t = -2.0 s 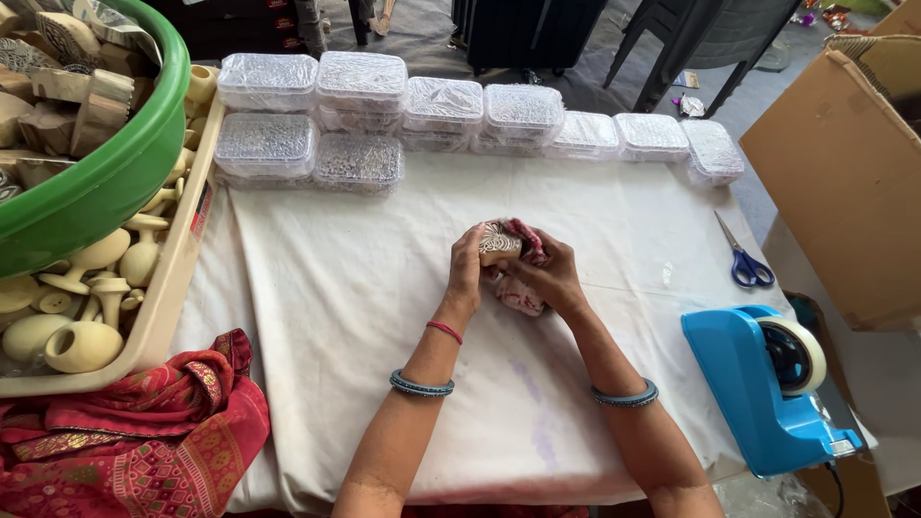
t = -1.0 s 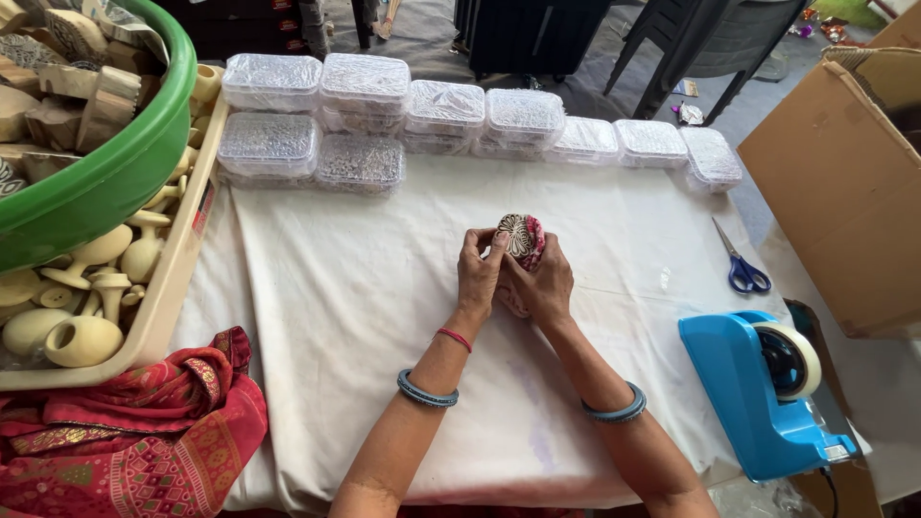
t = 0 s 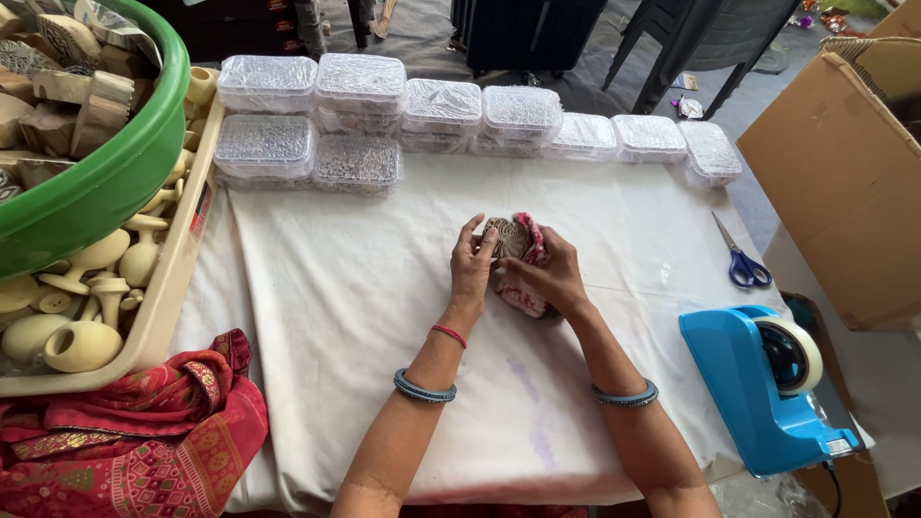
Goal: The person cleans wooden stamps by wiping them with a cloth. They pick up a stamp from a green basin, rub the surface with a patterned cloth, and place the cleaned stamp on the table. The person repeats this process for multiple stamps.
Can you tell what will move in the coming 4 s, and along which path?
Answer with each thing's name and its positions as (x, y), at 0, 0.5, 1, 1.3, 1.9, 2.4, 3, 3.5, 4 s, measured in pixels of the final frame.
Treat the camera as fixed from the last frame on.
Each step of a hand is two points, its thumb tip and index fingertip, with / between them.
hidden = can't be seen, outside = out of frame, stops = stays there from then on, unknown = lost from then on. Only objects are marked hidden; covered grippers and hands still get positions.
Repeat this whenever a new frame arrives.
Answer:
floral carved wooden stamp: (505, 239) (512, 225) (524, 236) (519, 240) (522, 258) (528, 266) (519, 270) (512, 271) (521, 268)
red patterned wiping cloth: (524, 276) (526, 271) (540, 282) (534, 291) (558, 274) (568, 248) (525, 250) (518, 257) (540, 262)
left hand: (495, 230)/(486, 216) (514, 242)/(490, 227) (548, 261)/(509, 206) (549, 265)/(516, 214) (549, 284)/(514, 236) (541, 295)/(520, 243) (537, 295)/(520, 252) (521, 282)/(513, 253) (530, 293)/(515, 252)
right hand: (501, 263)/(518, 230) (526, 236)/(522, 226) (547, 228)/(524, 227) (541, 226)/(518, 238) (558, 269)/(559, 248) (566, 264)/(566, 239) (532, 260)/(529, 250) (522, 276)/(515, 265) (548, 271)/(544, 257)

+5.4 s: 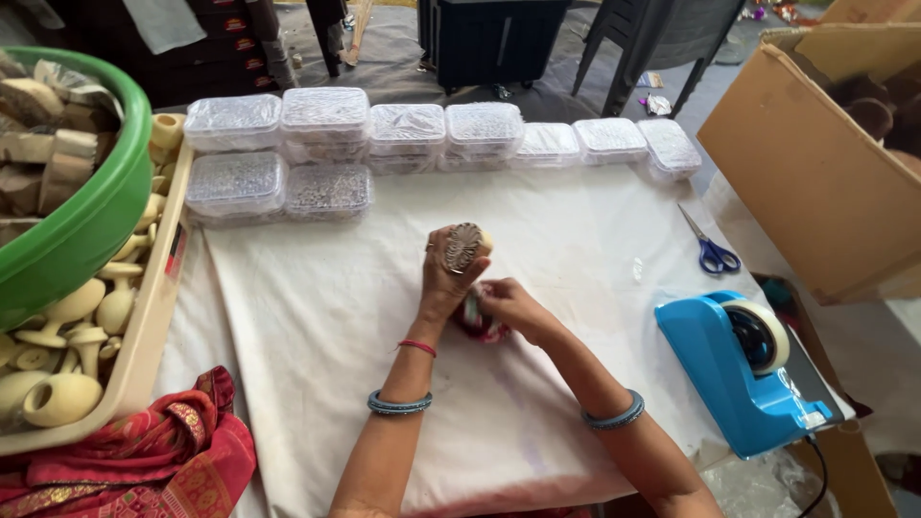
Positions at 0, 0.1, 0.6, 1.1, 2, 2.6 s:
floral carved wooden stamp: (463, 248) (457, 248) (497, 277) (495, 282) (495, 268) (476, 258)
red patterned wiping cloth: (481, 317) (482, 327) (518, 257) (518, 266) (525, 264) (499, 266)
left hand: (493, 262)/(458, 228) (490, 259)/(449, 227) (516, 308)/(496, 255) (511, 305)/(492, 260) (526, 299)/(490, 241) (482, 258)/(472, 237)
right hand: (482, 295)/(478, 292) (483, 308)/(478, 297) (529, 251)/(529, 243) (526, 283)/(520, 270) (533, 246)/(515, 246) (509, 255)/(506, 248)

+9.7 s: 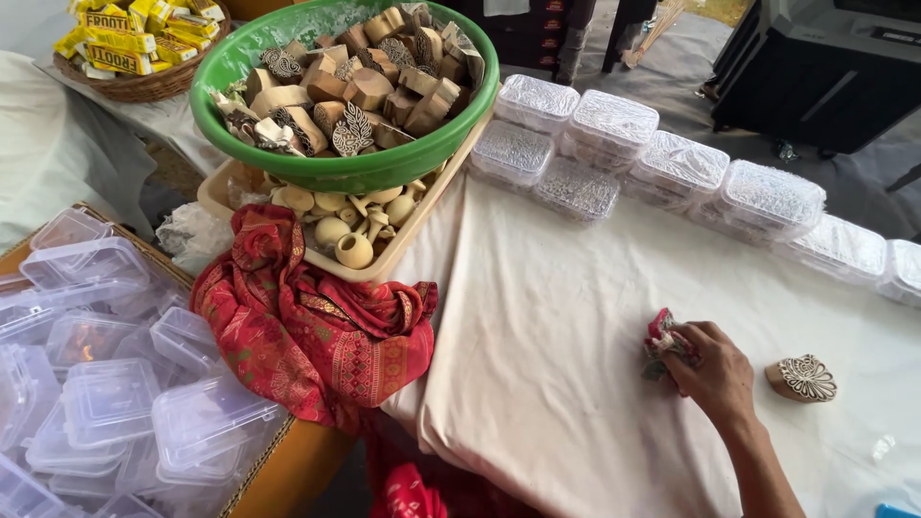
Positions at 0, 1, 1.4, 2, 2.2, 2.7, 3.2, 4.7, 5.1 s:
red patterned wiping cloth: (665, 344) (663, 344) (666, 341) (675, 338) (731, 341) (758, 337) (686, 326) (700, 334) (688, 335)
leaf-shaped carved wooden stamp: (351, 132) (358, 130) (355, 124) (565, 235) (641, 316) (691, 325) (663, 332) (673, 336) (669, 339)
left hand: (316, 515)/(309, 510) (365, 140)/(343, 94) (356, 121)/(347, 103) (566, 221)/(568, 204) (653, 300)/(654, 288) (700, 334)/(698, 309) (674, 342)/(676, 322) (683, 354)/(678, 325) (680, 347)/(680, 321)
right hand: (662, 355)/(670, 331) (663, 356)/(669, 329) (664, 354)/(671, 329) (678, 347)/(686, 327) (737, 334)/(748, 325) (765, 331)/(781, 323) (686, 355)/(693, 331) (708, 359)/(710, 337) (693, 360)/(694, 342)

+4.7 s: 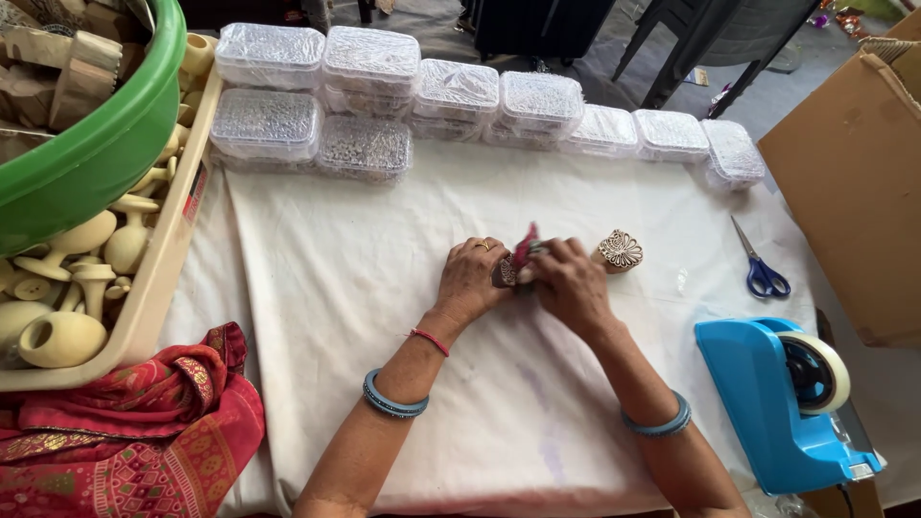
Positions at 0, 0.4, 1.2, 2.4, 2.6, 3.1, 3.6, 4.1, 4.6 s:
red patterned wiping cloth: (525, 259) (517, 264) (526, 255) (541, 245) (521, 257) (517, 257) (556, 242) (553, 244) (543, 249)
left hand: (519, 284)/(506, 259) (515, 278)/(505, 255) (514, 275)/(514, 248) (516, 279)/(518, 246) (512, 272)/(513, 249) (503, 270)/(511, 247) (515, 280)/(516, 248) (502, 275)/(501, 241) (542, 292)/(551, 270)
right hand: (540, 278)/(534, 259) (530, 285)/(524, 269) (532, 277)/(530, 256) (552, 265)/(536, 241) (522, 286)/(512, 270) (524, 287)/(512, 271) (571, 255)/(563, 234) (557, 247)/(559, 229) (548, 256)/(544, 238)

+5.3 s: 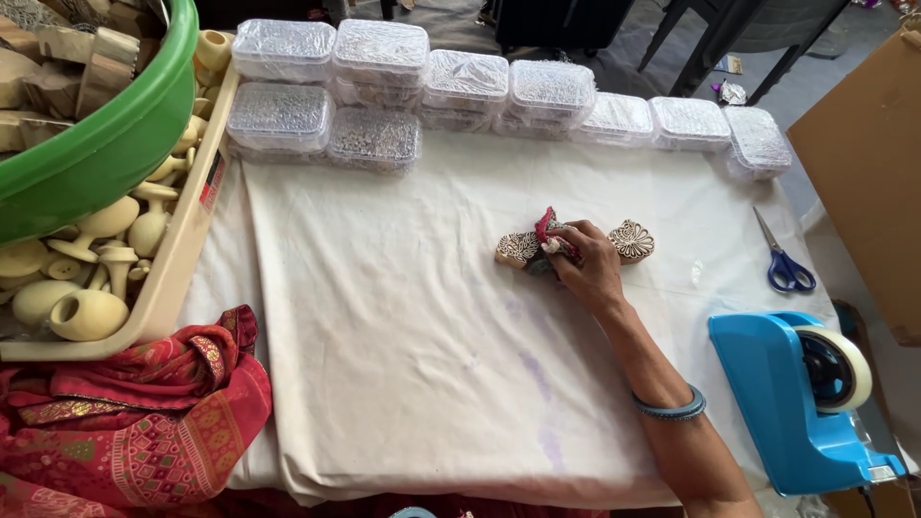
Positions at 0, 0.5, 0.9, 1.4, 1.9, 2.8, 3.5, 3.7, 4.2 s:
red patterned wiping cloth: (548, 243) (546, 245) (543, 250) (534, 247) (537, 246) (533, 247) (552, 247) (552, 247) (525, 249)
leaf-shaped carved wooden stamp: (515, 250) (515, 250) (513, 254) (513, 257) (512, 256) (508, 257) (523, 234) (524, 242) (508, 226)
left hand: (548, 328)/(548, 277) (565, 344)/(563, 269) (517, 284)/(509, 229) (522, 274)/(514, 245) (518, 269)/(510, 247) (515, 267)/(508, 248) (519, 265)/(524, 221) (514, 239)/(518, 240) (502, 228)/(497, 230)
right hand: (551, 250)/(548, 232) (549, 252)/(548, 234) (544, 281)/(543, 239) (544, 270)/(538, 240) (550, 268)/(538, 245) (547, 272)/(533, 250) (542, 250)/(546, 231) (546, 247)/(547, 231) (529, 271)/(522, 238)

